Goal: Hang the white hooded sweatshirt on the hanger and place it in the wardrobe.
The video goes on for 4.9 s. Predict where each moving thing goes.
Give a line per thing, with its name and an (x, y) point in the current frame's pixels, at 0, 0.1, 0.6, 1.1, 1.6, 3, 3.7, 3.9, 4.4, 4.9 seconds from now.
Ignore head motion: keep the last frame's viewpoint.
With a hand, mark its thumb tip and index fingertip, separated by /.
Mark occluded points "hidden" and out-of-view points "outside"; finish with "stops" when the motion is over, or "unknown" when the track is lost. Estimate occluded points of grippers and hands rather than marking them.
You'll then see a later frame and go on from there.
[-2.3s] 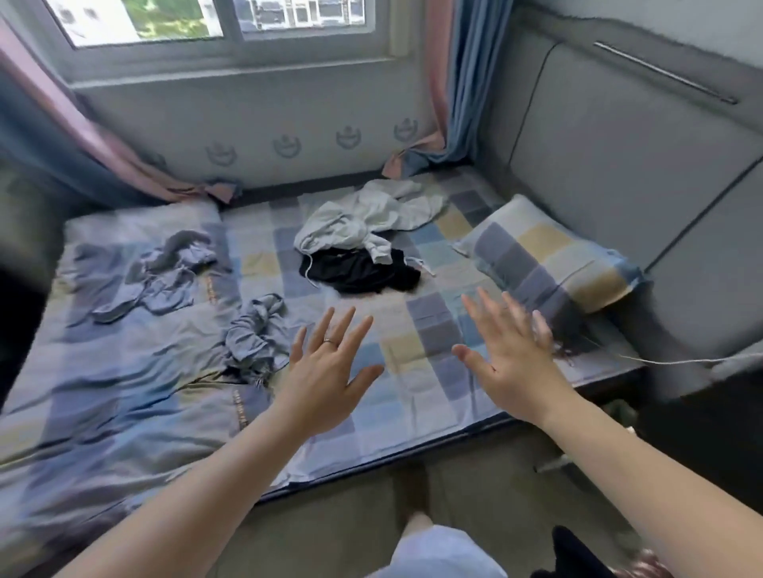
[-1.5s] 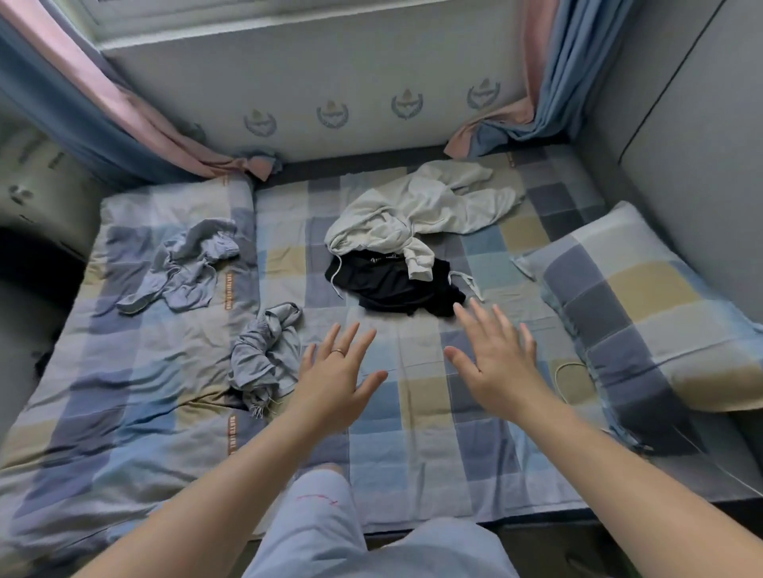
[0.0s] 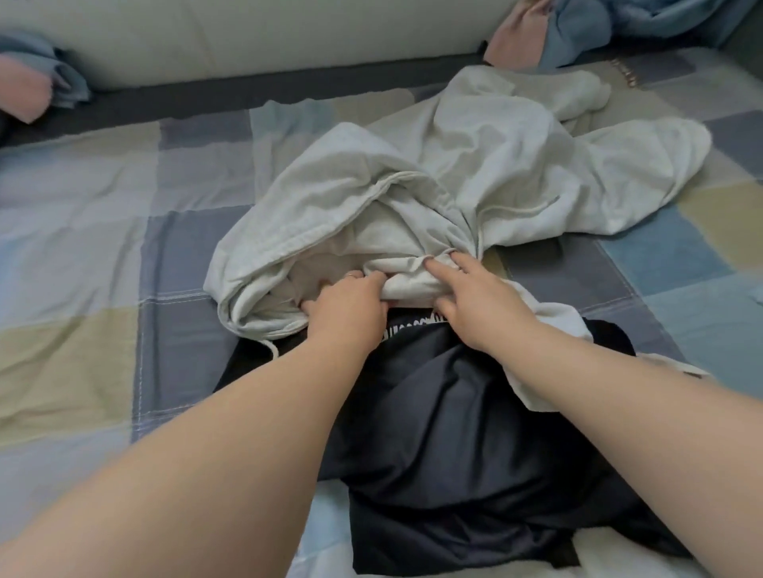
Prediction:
white hooded sweatshirt: (447, 191) (449, 189) (501, 263) hidden hidden outside hidden hidden hidden hidden
left hand: (380, 294)/(379, 293) (367, 288)/(378, 296) (404, 440)/(398, 471) unknown
right hand: (435, 297)/(426, 257) (435, 281)/(423, 262) (512, 414)/(534, 460) unknown

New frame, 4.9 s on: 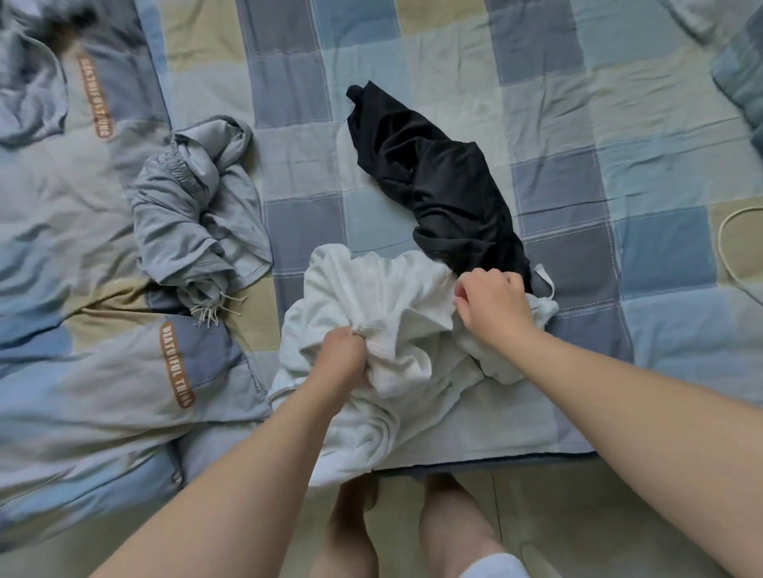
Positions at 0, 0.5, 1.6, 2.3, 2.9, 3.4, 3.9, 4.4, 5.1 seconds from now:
white hooded sweatshirt: (387, 352) (282, 500) hidden hidden hidden hidden hidden hidden hidden
left hand: (357, 347)/(373, 348) (147, 466)/(200, 430) unknown
right hand: (456, 294)/(458, 285) (477, 377)/(438, 382) unknown

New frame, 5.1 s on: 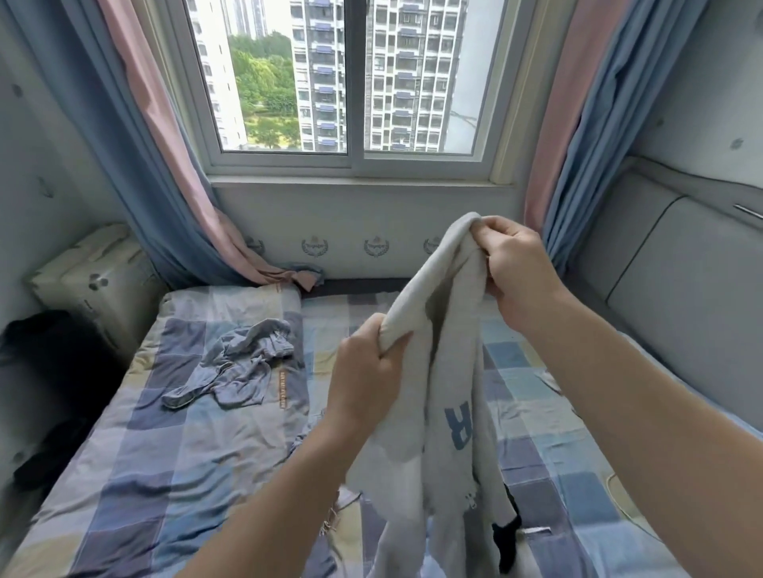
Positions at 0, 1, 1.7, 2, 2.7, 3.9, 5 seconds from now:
white hooded sweatshirt: (435, 399) (352, 445) (441, 430) (425, 427) (350, 496) (398, 508) (419, 563)
left hand: (410, 330)/(401, 343) (309, 294)/(304, 290) (457, 474)/(442, 452) (350, 402)/(359, 397) (351, 397)/(340, 373) (343, 433)/(360, 430) outside
right hand: (471, 224)/(457, 232) (416, 393)/(419, 415) (470, 295)/(461, 295) (501, 326)/(493, 328) (392, 402)/(392, 416) (470, 436)/(473, 433) (485, 533)/(467, 526)

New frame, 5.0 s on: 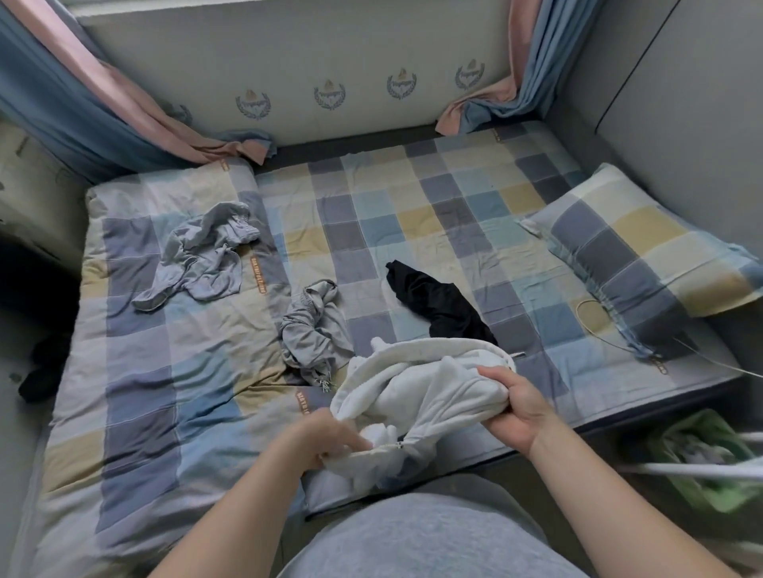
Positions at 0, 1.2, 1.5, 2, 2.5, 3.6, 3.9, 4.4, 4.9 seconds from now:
white hooded sweatshirt: (411, 405) outside outside hidden hidden hidden hidden hidden hidden
left hand: (364, 446)/(352, 441) outside outside unknown
right hand: (472, 373)/(454, 369) outside unknown

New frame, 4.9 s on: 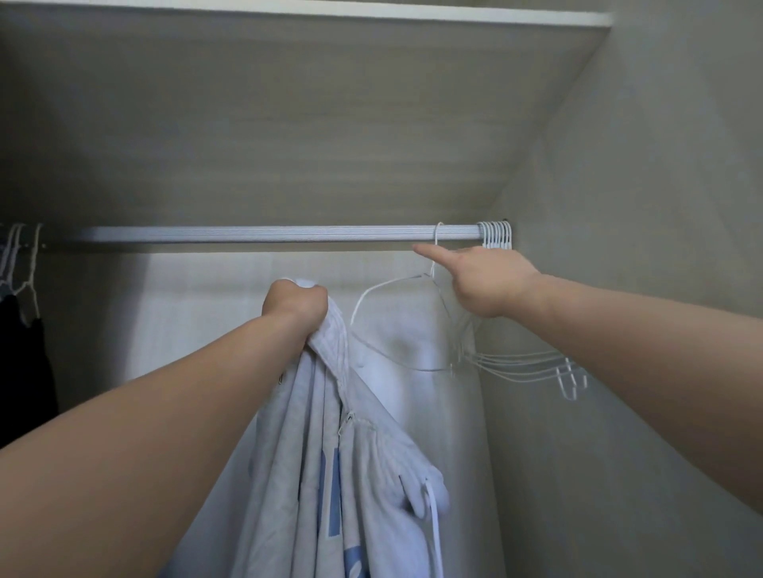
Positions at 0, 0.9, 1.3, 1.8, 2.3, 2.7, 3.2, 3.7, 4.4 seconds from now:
white hooded sweatshirt: (334, 459) (293, 470) (294, 538) outside hidden hidden hidden hidden hidden
white wire hanger: (411, 316) (443, 290) (477, 363) outside hidden hidden hidden hidden hidden
left hand: (317, 289)/(306, 296) (292, 294)/(279, 300) (288, 318)/(280, 330) (333, 345)/(330, 378) unknown
right hand: (462, 274)/(413, 245) (454, 255)/(456, 244) (474, 280)/(489, 287) outside unknown

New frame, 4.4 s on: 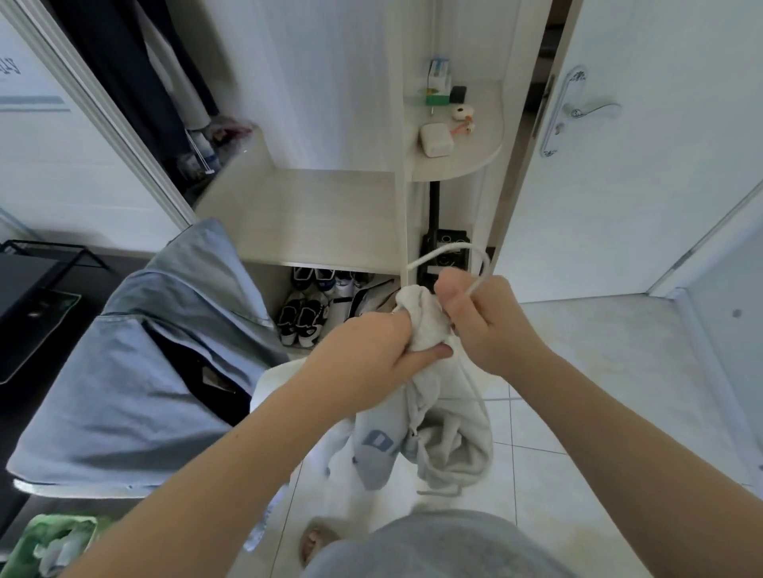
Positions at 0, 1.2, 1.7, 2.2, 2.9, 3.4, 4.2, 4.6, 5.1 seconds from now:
white hooded sweatshirt: (411, 411) (347, 410) (350, 422) (382, 426) (391, 406) (395, 405) (387, 404) (384, 403) (376, 401)
white wire hanger: (459, 298) (332, 316) (355, 327) (355, 313) (398, 333) (381, 320) (408, 309) (419, 298) (434, 297)
left hand: (449, 343)/(403, 346) (295, 336)/(269, 367) (348, 352)/(306, 380) (343, 326)/(313, 359) (281, 294)/(295, 306) (344, 299)/(336, 307) (246, 330)/(246, 342) (254, 349)/(248, 354) (234, 356)/(230, 366)
right hand: (440, 270)/(446, 313) (466, 359)/(458, 353) (421, 326)/(394, 318) (398, 338)/(404, 346) (378, 328)/(378, 354) (366, 316)/(371, 344) (393, 300)/(401, 329) (413, 289)/(424, 325) (422, 290)/(416, 316)

